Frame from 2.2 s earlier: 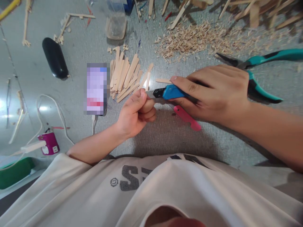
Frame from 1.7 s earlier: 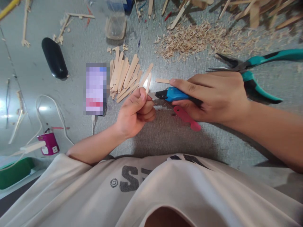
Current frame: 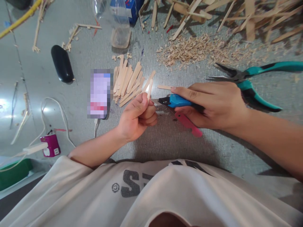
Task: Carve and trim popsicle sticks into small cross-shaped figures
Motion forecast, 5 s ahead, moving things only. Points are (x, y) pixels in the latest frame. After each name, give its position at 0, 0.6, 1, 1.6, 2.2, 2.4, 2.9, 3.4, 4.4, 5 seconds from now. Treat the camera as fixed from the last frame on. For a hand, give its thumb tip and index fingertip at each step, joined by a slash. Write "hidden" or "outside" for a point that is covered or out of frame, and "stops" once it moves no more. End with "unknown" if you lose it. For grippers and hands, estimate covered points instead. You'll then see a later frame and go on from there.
blue utility knife: (181, 102) (181, 103) (181, 105) (180, 107) (182, 103) (182, 103) (181, 104) (185, 103) (187, 111) (187, 111)
notched wooden popsicle stick: (149, 96) (150, 99) (150, 102) (153, 100) (150, 100) (150, 100) (149, 102) (155, 101) (160, 111) (161, 112)
left hand: (150, 90)/(145, 106) (155, 96)/(149, 109) (157, 100)/(145, 112) (160, 100)/(149, 109) (155, 98)/(146, 109) (154, 100)/(145, 111) (150, 106)/(144, 115) (162, 103)/(154, 115) (165, 114)/(160, 127) (166, 116)/(154, 130)
right hand: (175, 108)/(167, 92) (176, 109)/(168, 93) (176, 110)/(167, 104) (175, 113)/(168, 102) (175, 111)/(168, 97) (175, 112)/(169, 96) (175, 109)/(169, 95) (172, 111)/(181, 101) (177, 123)/(187, 114) (179, 125)/(187, 113)

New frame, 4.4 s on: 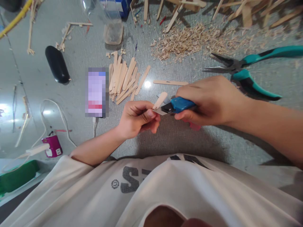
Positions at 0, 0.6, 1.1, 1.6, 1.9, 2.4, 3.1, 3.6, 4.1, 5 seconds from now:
blue utility knife: (184, 105) (184, 104) (183, 110) (183, 102) (183, 103) (182, 99) (183, 98) (183, 100) (182, 99) (182, 96)
notched wooden popsicle stick: (156, 107) (157, 107) (159, 112) (158, 104) (147, 95) (150, 98) (151, 99) (154, 103) (152, 97) (150, 98)
left hand: (160, 108)/(157, 122) (160, 110)/(151, 126) (168, 119)/(158, 126) (163, 105)/(159, 119) (156, 97)/(152, 108) (154, 97)/(152, 112) (156, 99)/(151, 114) (157, 103)/(156, 120) (158, 98)/(155, 113) (161, 101)/(154, 109)
right hand: (173, 118)/(184, 108) (176, 119)/(185, 107) (172, 123)/(183, 110) (174, 117)/(176, 101) (175, 117)/(180, 104) (173, 112)/(177, 99) (173, 110)/(175, 97) (172, 113)/(177, 100) (172, 111)/(176, 99) (170, 109)/(178, 96)

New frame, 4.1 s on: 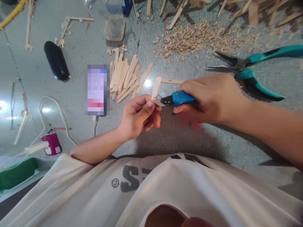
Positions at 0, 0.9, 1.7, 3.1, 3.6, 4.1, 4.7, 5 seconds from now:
blue utility knife: (184, 98) (184, 95) (182, 92) (182, 98) stops
teal needle-nose pliers: (246, 66) (246, 66) (246, 66) (242, 60) (238, 42) (231, 47) (159, 169) (169, 124)
notched wooden popsicle stick: (154, 96) (152, 96) (149, 98) (149, 96) (146, 95) (147, 94) (142, 88) (151, 88)
left hand: (160, 97)/(156, 111) (163, 100)/(155, 108) (157, 105)/(156, 108) (165, 100)/(148, 103) (161, 99)/(148, 102) (163, 97)/(145, 102) (153, 91)/(141, 100) (153, 96)/(148, 100)
right hand: (174, 110)/(177, 98) (172, 108)/(179, 95) (164, 101)/(182, 90) (228, 70)/(235, 67) (236, 34)/(219, 46) (241, 17)/(222, 43) (174, 169)/(154, 159) (168, 122)/(162, 119)

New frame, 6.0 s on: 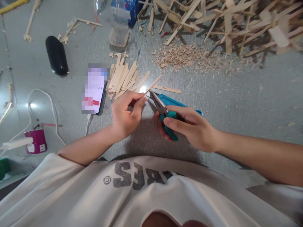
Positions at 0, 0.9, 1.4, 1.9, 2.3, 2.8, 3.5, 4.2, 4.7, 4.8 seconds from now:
teal needle-nose pliers: (167, 116) (199, 130) (166, 119) (165, 119) (166, 119) (168, 118) (172, 113) (170, 115) stops
notched wooden popsicle stick: (149, 90) (140, 89) (148, 94) (149, 93) (149, 93) (149, 93) (145, 89) (146, 89) (149, 90) (149, 90)
left hand: (145, 98)/(144, 101) (148, 95)/(135, 103) (150, 102)/(141, 107) (147, 103)/(143, 108) (149, 104)/(146, 109) (149, 103)/(146, 107) (145, 87)/(139, 93) (145, 91)/(142, 92) (148, 95)/(145, 94) (148, 95)/(146, 96)
right hand: (158, 118)/(158, 124) (179, 150)/(176, 141) (171, 131)/(152, 125) (163, 127)/(156, 127) (159, 127)/(157, 126) (156, 124)/(159, 126) (172, 118)/(166, 125) (180, 117)/(159, 121) (174, 116)/(156, 120) (173, 117)/(154, 120)

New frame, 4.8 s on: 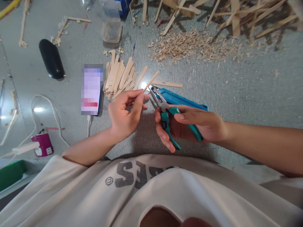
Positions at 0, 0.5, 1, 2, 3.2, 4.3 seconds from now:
left hand: (146, 93)/(144, 93) (140, 87)/(136, 91) (144, 92)/(143, 88) (148, 98)/(150, 95) (149, 98)/(148, 93) (159, 111)/(149, 101)
right hand: (173, 115)/(154, 118) (175, 117)/(153, 119) (172, 120)/(157, 122) (165, 119)/(157, 119) (153, 123)/(163, 124) (151, 136)/(163, 126)

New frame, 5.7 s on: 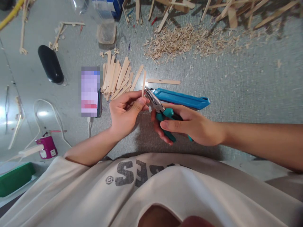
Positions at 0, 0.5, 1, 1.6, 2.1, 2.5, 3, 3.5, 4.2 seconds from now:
notched wooden popsicle stick: (143, 89) (140, 86) (142, 88) (140, 88) (139, 88) (136, 89) (137, 90) (139, 91) (140, 91)
left hand: (149, 97)/(145, 98) (143, 90)/(142, 94) (143, 94)/(145, 98) (135, 89)/(140, 90) (138, 91)/(140, 93) (134, 89)/(137, 91) (133, 90)/(136, 92) (138, 95)/(139, 94) (139, 93)/(139, 96)
right hand: (152, 128)/(156, 122) (157, 126)/(157, 124) (156, 125)/(155, 122) (156, 131)/(161, 132) (162, 121)/(156, 123) (165, 119)/(157, 124) (163, 121)/(156, 123) (165, 122)/(156, 124) (166, 123)/(164, 127)

